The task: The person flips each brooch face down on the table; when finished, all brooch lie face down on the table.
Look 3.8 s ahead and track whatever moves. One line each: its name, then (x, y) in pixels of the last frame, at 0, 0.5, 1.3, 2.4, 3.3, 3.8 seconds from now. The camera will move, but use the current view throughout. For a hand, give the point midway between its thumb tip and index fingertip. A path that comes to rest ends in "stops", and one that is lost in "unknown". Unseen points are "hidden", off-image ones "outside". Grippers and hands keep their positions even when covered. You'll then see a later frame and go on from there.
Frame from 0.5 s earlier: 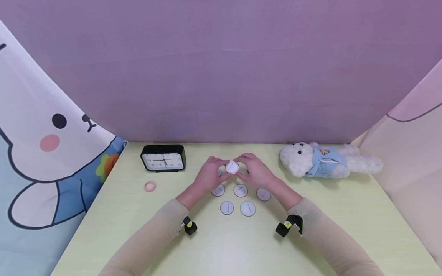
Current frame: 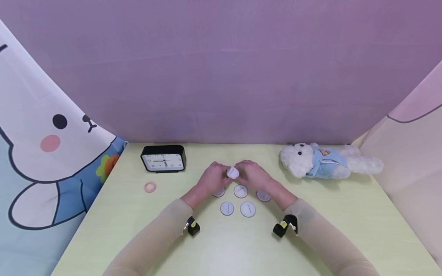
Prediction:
round brooch with dark patterned face and white back: hidden hidden (253, 171) (252, 162) (255, 162) (253, 172)
left hand: (231, 175) (230, 175) (246, 170) (249, 162) (251, 163) (251, 174)
right hand: (234, 174) (234, 176) (253, 167) (252, 164) (257, 159) (255, 174)

